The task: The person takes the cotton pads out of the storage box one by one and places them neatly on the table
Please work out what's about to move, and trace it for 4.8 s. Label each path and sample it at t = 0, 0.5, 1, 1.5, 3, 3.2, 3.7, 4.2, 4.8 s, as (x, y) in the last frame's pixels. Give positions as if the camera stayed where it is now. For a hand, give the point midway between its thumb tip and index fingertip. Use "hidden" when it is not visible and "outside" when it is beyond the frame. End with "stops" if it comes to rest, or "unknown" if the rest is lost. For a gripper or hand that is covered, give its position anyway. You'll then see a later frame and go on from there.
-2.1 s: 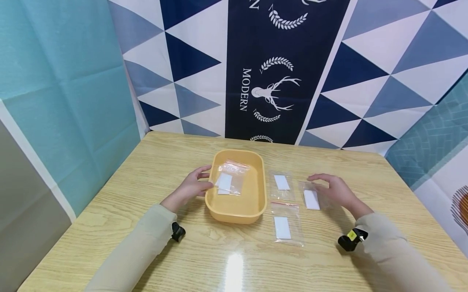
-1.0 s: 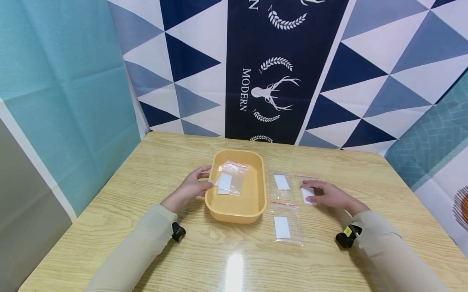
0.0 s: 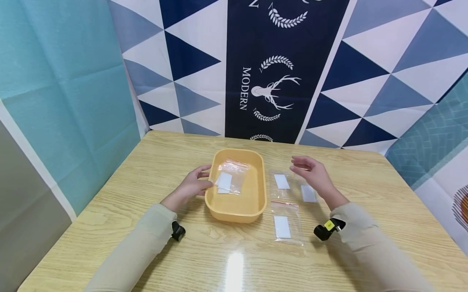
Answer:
cotton pad in clear zip bag: (227, 179) (227, 179) (227, 179) (227, 179) (227, 179) (227, 179) (227, 180) (227, 177) (228, 168)
right hand: (299, 162) (281, 154) (267, 150) (255, 146) (231, 169) (232, 175) (234, 182) (237, 180) (237, 171)

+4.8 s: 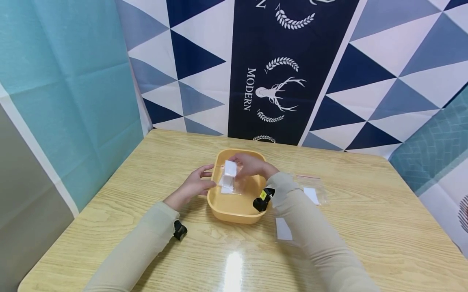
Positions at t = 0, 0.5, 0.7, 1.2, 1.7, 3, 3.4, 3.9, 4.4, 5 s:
cotton pad in clear zip bag: (231, 169) (234, 165) (236, 164) (241, 169) (259, 178) (316, 217) (322, 228) (320, 236) stops
right hand: (240, 172) (243, 167) (244, 167) (247, 171) (266, 180) (321, 218) (328, 228) (326, 237) stops

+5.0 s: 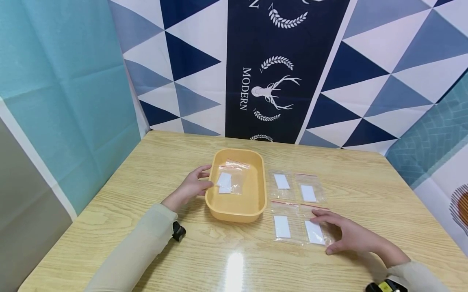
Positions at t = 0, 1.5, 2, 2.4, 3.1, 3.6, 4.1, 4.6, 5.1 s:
right hand: (325, 235) (300, 189) (288, 180) (282, 174) (269, 162) (260, 154) (252, 149) (248, 145) (247, 147)

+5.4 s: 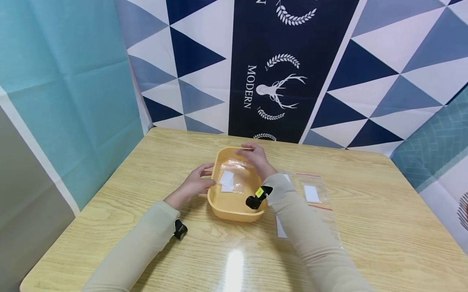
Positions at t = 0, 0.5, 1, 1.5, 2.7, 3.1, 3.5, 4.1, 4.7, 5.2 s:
cotton pad in clear zip bag: (229, 178) (229, 178) (229, 178) (229, 179) (232, 162) (235, 158) (240, 160) (250, 169) (275, 180) (304, 188)
right hand: (246, 149) (239, 157) (236, 172) (236, 179) (241, 165) (243, 161) (246, 162) (255, 172) (280, 182) (308, 190)

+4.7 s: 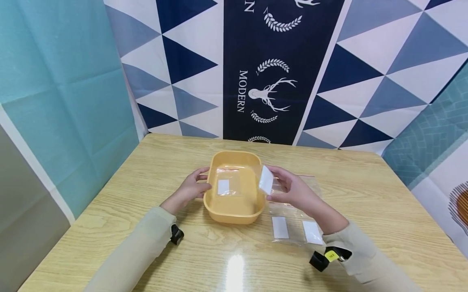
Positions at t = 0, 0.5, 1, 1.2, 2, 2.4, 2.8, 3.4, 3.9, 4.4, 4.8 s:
cotton pad in clear zip bag: (267, 180) (295, 188) (321, 194) (327, 193) (335, 189) (333, 193) (332, 198) stops
right hand: (273, 182) (300, 190) (328, 195) (335, 196) (342, 191) (340, 197) (341, 201) (341, 198) (340, 180) (327, 173) (313, 167)

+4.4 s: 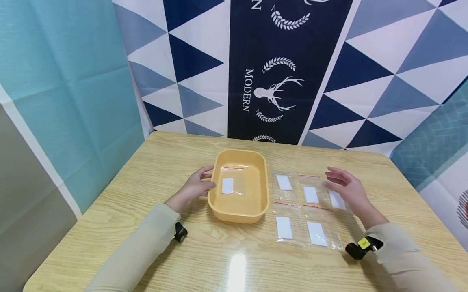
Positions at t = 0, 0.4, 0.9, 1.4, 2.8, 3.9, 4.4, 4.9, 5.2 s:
cotton pad in clear zip bag: (229, 184) (229, 184) (229, 184) (229, 184) (229, 184) (229, 184) (227, 181) (227, 173) (229, 167)
right hand: (333, 174) (319, 168) (292, 158) (270, 149) (238, 151) (233, 181) (235, 183) (236, 178) (238, 171)

